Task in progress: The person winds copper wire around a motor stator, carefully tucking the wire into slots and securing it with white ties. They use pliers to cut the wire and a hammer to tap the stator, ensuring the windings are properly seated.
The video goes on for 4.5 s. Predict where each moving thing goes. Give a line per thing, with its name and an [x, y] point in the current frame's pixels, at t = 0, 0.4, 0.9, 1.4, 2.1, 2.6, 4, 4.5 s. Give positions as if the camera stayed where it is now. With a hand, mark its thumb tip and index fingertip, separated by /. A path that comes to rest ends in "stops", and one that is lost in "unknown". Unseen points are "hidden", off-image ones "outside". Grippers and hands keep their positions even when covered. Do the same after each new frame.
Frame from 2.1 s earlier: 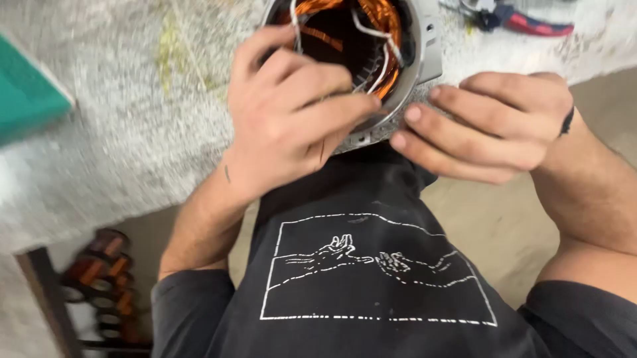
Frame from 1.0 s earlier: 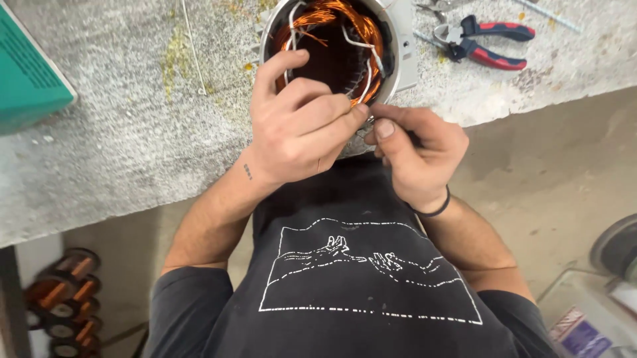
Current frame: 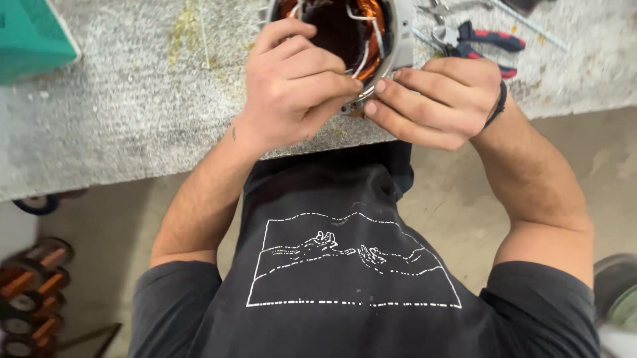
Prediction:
white-sleeved copper lead wires: [360, 68] [350, 70] [360, 80] [354, 80] [351, 86] [360, 89] [358, 99] [361, 104]
left hand: [348, 91]/[353, 88] [339, 92]/[344, 89] [358, 94]/[362, 93] [343, 97]/[352, 92] [342, 106]/[351, 102] [357, 105]/[359, 105] [351, 115]/[360, 111] [357, 118]/[362, 117]
right hand: [384, 89]/[368, 99] [371, 95]/[363, 96] [378, 111]/[379, 101] [384, 100]/[364, 105] [365, 118]/[370, 116] [382, 126]/[385, 112] [386, 134]/[384, 129] [416, 142]/[407, 140]

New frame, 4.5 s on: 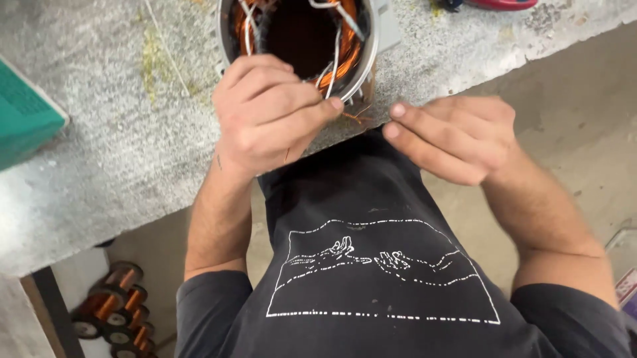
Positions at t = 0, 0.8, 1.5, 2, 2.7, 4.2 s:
white-sleeved copper lead wires: [330, 89] [333, 88] [335, 87] [328, 86] [323, 89] [312, 73]
left hand: [330, 106]/[333, 105] [336, 110]/[335, 106] [338, 110]/[335, 109] [332, 108]/[328, 107] [328, 111]/[324, 112] [290, 81]/[283, 50]
right hand: [406, 119]/[393, 120] [371, 107]/[356, 108] [409, 129]/[401, 133] [370, 112]/[350, 111] [385, 134]/[383, 140] [337, 84]/[330, 68]

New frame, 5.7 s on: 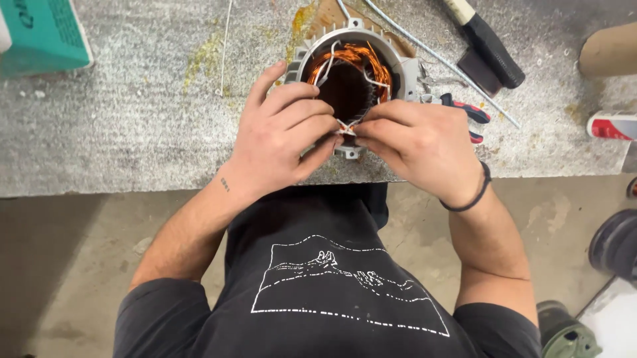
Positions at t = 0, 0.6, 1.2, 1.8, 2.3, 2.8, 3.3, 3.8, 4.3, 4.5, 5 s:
white-sleeved copper lead wires: [347, 128] [355, 151] [351, 138] [356, 120] [363, 120] [364, 122] [360, 129] [362, 126] [359, 126] [360, 125] [342, 124]
left hand: [336, 137]/[332, 124] [347, 174]/[349, 138] [347, 144]/[335, 139] [356, 129]/[336, 124] [352, 127]/[330, 122] [348, 126]/[330, 124] [346, 138]/[336, 130] [355, 133]/[335, 132] [352, 127]/[330, 132] [348, 130]/[342, 123] [261, 175]/[240, 184]
right hand: [364, 140]/[361, 127] [383, 165]/[368, 151] [365, 152]/[366, 140] [374, 124]/[378, 113] [382, 108]/[378, 90] [387, 104]/[381, 86] [391, 116]/[392, 102] [387, 123]/[394, 105] [380, 125]/[392, 114] [381, 126]/[385, 111] [438, 162]/[439, 161]

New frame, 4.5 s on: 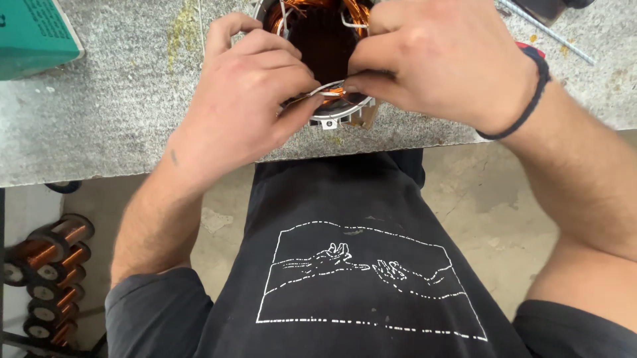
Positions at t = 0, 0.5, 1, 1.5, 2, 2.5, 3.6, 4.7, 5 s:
white-sleeved copper lead wires: [330, 89] [308, 92] [308, 92] [308, 92] [308, 92] [308, 92] [339, 72] [338, 60] [326, 72]
left hand: [314, 98]/[306, 92] [253, 155]/[233, 167] [258, 140]/[235, 160] [272, 155]/[249, 173] [306, 181]/[308, 165] [361, 235]/[378, 200] [313, 97]/[313, 79] [309, 79]/[310, 63] [310, 87]/[308, 70]
right hand: [353, 88]/[354, 67] [459, 114]/[462, 112] [468, 121]/[470, 115] [439, 109]/[442, 110] [508, 114]/[498, 112] [393, 184]/[391, 175] [354, 56]/[356, 40] [349, 63]/[344, 24] [332, 76]/[309, 32]

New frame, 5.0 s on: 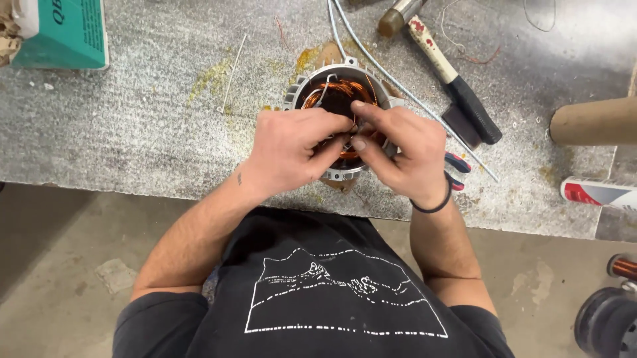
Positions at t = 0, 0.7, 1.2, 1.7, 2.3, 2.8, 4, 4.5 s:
left hand: [344, 139]/[348, 127] [345, 132]/[347, 122] [346, 132]/[360, 102] [351, 124]/[355, 110] [346, 124]/[357, 97] [346, 124]/[358, 100] [344, 127]/[358, 89] [341, 129]/[358, 94]
right hand: [360, 137]/[361, 104] [366, 135]/[368, 113] [366, 133]/[369, 111] [366, 136]/[370, 107] [378, 132]/[378, 104] [371, 125]/[369, 105] stops

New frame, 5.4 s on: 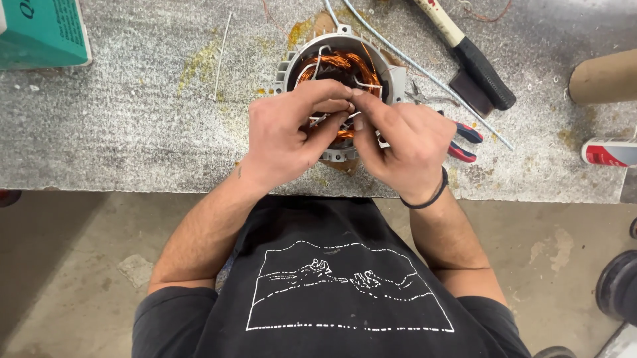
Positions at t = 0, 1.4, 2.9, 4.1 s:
white-sleeved copper lead wires: [352, 113] [348, 126] [359, 114] [367, 118]
left hand: [342, 111]/[344, 87] [341, 116]/[361, 101] [342, 116]/[349, 80] [359, 134]/[350, 123]
right hand: [363, 114]/[359, 93] [360, 112]/[351, 85] [367, 109]/[372, 91] [390, 137]/[367, 123]

